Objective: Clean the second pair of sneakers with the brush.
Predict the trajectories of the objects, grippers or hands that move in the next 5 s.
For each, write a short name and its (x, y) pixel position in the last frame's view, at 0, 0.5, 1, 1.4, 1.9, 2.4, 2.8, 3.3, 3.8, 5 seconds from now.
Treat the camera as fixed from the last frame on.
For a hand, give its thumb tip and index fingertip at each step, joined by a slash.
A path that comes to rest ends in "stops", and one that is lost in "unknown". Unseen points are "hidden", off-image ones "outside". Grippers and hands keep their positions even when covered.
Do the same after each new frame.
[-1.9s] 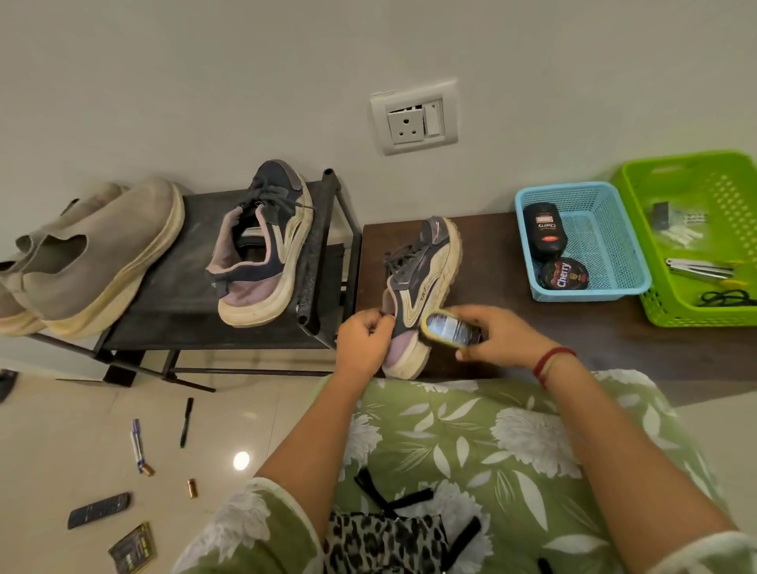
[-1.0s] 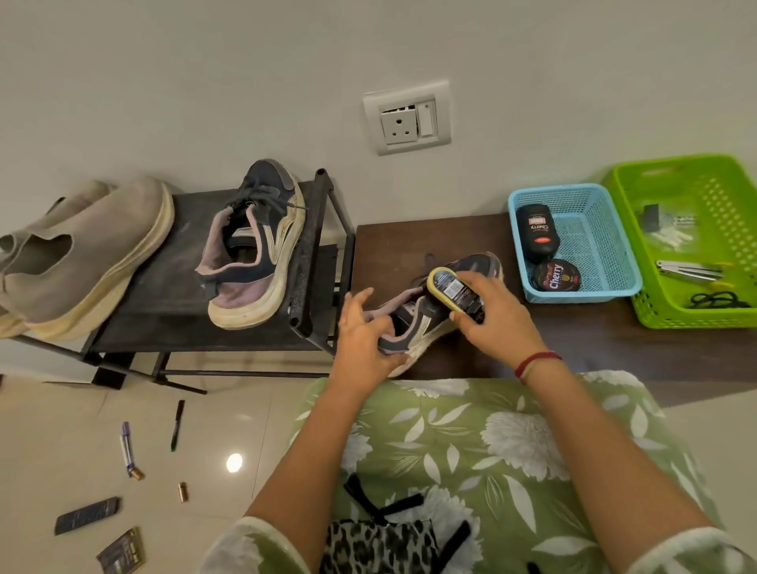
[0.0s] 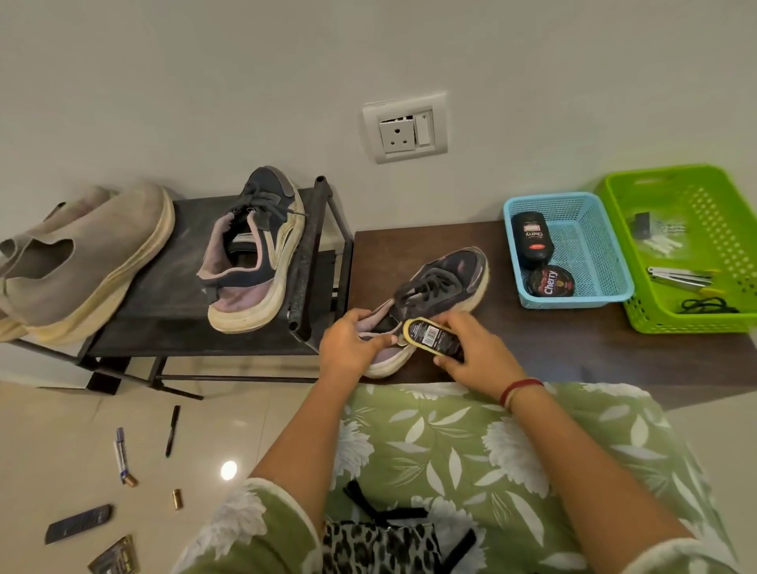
navy and lilac sneaker: (421, 305) (420, 307) (423, 310) (424, 311) (427, 309) (429, 313) (430, 314) (433, 311) stops
yellow shoe brush: (435, 338) (451, 317) (462, 306) (466, 305) (443, 325) (467, 319) (439, 344) (473, 320) (488, 311) (492, 309)
left hand: (398, 333)/(370, 312) (398, 331)/(374, 315) (400, 332)/(381, 321) (400, 332)/(380, 322) (398, 333)/(379, 323) (403, 333)/(382, 324) (403, 333)/(380, 322) (408, 333)/(385, 325) stops
right hand: (437, 358)/(433, 324) (444, 339)/(453, 311) (458, 317)/(473, 288) (458, 315)/(471, 280) (441, 344)/(435, 310) (458, 333)/(458, 302) (435, 356)/(429, 325) (466, 329)/(467, 298) (473, 323)/(484, 297) (483, 320)/(492, 299)

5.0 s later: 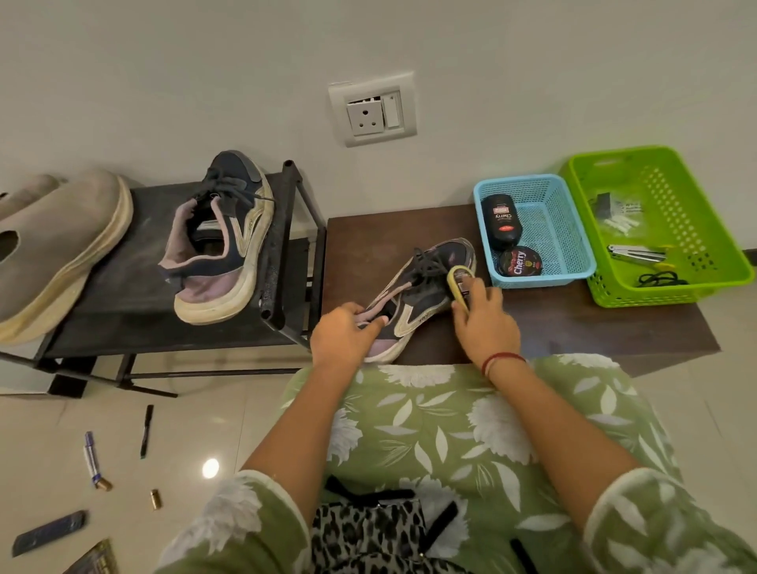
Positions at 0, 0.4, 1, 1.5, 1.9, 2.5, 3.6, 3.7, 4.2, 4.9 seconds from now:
navy and lilac sneaker: (413, 296) (408, 296) (417, 294) (407, 295) (402, 294) (374, 294) (383, 285) (381, 286) (378, 291) (380, 297)
yellow shoe brush: (465, 290) (443, 296) (480, 301) (430, 311) (446, 291) (468, 281) (461, 301) (441, 296) (380, 318) (419, 286)
left hand: (383, 313)/(364, 312) (378, 306)/(355, 302) (412, 312)/(399, 298) (395, 290)/(379, 291) (387, 285)/(374, 290) (366, 272)/(349, 272) (361, 292)/(347, 306) (357, 289)/(344, 300) (351, 288)/(342, 307) (357, 293)/(343, 319)
right hand: (456, 302)/(465, 280) (437, 308)/(444, 281) (466, 304)/(479, 286) (425, 323)/(427, 287) (438, 306)/(447, 272) (463, 295)/(464, 270) (455, 314)/(458, 282) (432, 305)/(434, 272) (382, 336)/(372, 297) (408, 302)/(406, 273)

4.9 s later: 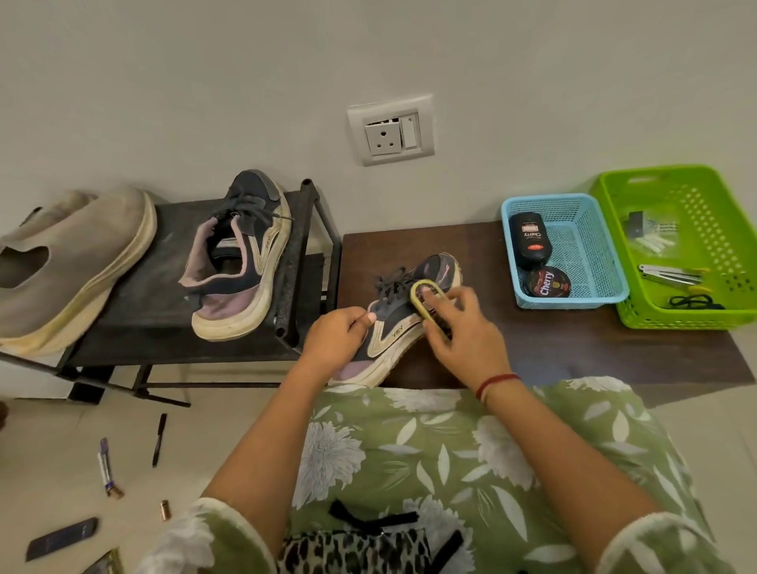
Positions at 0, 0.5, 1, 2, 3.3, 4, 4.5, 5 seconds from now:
yellow shoe brush: (434, 308) (394, 342) (428, 316) (419, 329) (427, 314) (437, 298) (448, 293) (436, 305)
right hand: (423, 323)/(420, 293) (397, 363)/(387, 332) (423, 328)/(428, 283) (416, 342)/(420, 309) (414, 335)/(433, 303) (423, 314)/(444, 294) (432, 310)/(455, 287) (425, 327)/(440, 302)

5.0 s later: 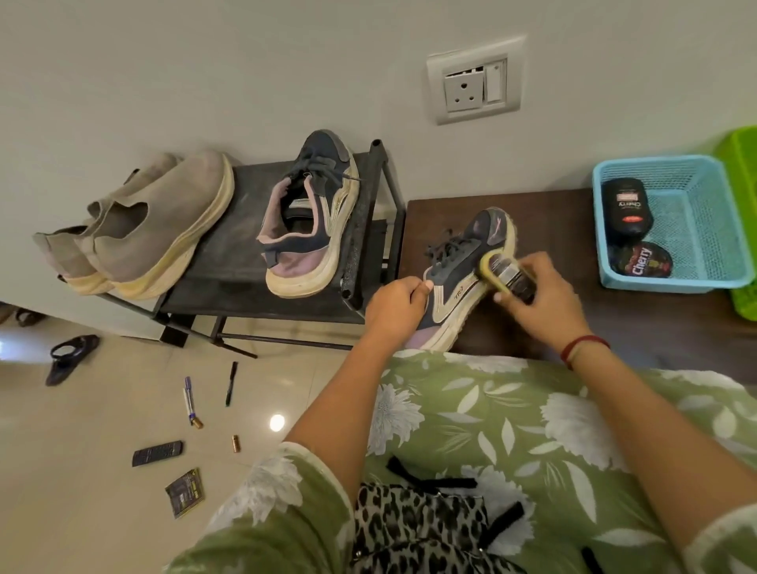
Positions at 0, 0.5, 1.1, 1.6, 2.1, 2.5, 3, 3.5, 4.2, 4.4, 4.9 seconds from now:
navy and lilac sneaker: (458, 279) (463, 283) (463, 280) (450, 276) (466, 292) (469, 289) (462, 299) stops
yellow shoe brush: (509, 277) (494, 294) (504, 275) (531, 261) (553, 280) (518, 303) (550, 295) (519, 290) (553, 274) (533, 292) (516, 295)
left hand: (427, 280)/(417, 308) (433, 285)/(423, 305) (429, 282)/(421, 303) (421, 273)/(410, 295) (466, 301)/(443, 306) (478, 299)/(452, 262) (471, 302)/(453, 276) (470, 294)/(457, 296) (471, 300)/(456, 287) stops
right hand: (494, 299)/(513, 274) (483, 317)/(499, 290) (492, 289)/(514, 271) (515, 268)/(539, 257) (536, 272)/(553, 273) (511, 321)/(527, 297) (531, 289)/(554, 282) (500, 305)/(521, 290) (534, 279)/(557, 272) (517, 294)/(538, 279) (507, 305)/(524, 281)

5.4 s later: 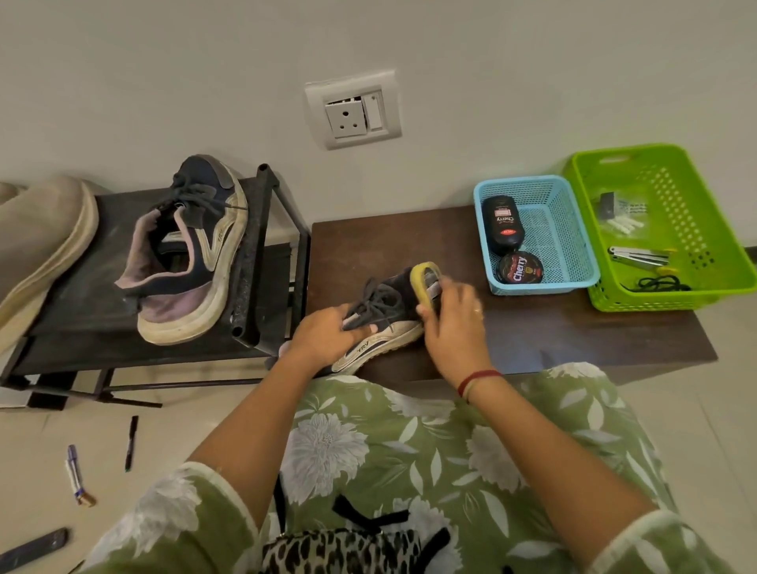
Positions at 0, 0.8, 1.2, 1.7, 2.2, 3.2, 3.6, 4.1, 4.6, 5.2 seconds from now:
yellow shoe brush: (429, 291) (431, 301) (446, 293) (447, 292) (412, 310) (418, 299) (427, 293) (407, 314) (457, 271) (460, 304)
left hand: (376, 324)/(363, 308) (361, 308)/(361, 295) (367, 318)/(393, 285) (362, 326)/(371, 313) (352, 331)/(361, 315) (360, 335)/(367, 320) (358, 332)/(367, 318) (357, 332)/(366, 315) (364, 323)/(365, 303) (338, 358)/(336, 311)
right hand: (426, 303)/(440, 281) (423, 308)/(435, 282) (434, 293)/(448, 280) (443, 307)/(449, 278) (408, 323)/(410, 291) (417, 315)/(420, 285) (420, 307)/(424, 278) (407, 326)/(406, 295) (444, 283)/(458, 254) (456, 284)/(460, 277)

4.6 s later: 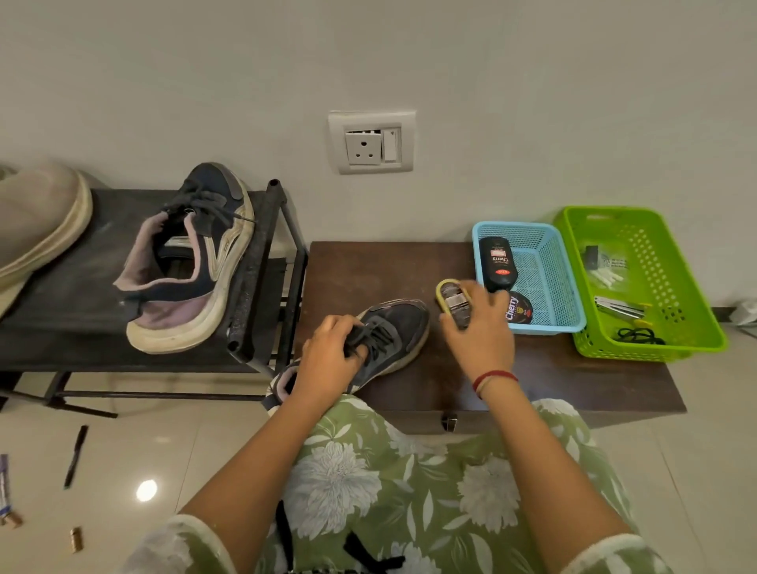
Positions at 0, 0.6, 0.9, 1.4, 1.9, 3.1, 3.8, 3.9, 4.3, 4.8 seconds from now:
navy and lilac sneaker: (357, 352) (354, 354) (360, 349) (364, 343) (367, 360) (371, 368) (366, 352) (366, 362) (358, 350) (356, 366)
yellow shoe brush: (457, 305) (459, 337) (454, 337) (402, 328) (452, 340) (492, 367) (448, 318) (438, 317) (443, 351) (421, 306)
left hand: (360, 347)/(362, 327) (330, 381)/(331, 333) (324, 350)/(345, 308) (325, 371)/(330, 323) (326, 415)/(344, 363) (341, 371)/(335, 357) (336, 366)/(339, 325) (344, 371)/(353, 328) (331, 365)/(330, 329) (334, 370)/(337, 332)
right hand: (443, 315)/(458, 288) (457, 318)/(460, 312) (455, 316)/(451, 316) (395, 344)/(390, 314) (445, 351)/(445, 322) (491, 350)/(504, 345) (446, 333)/(455, 287) (440, 335)/(429, 300) (434, 365)/(439, 327) (415, 322)/(421, 288)

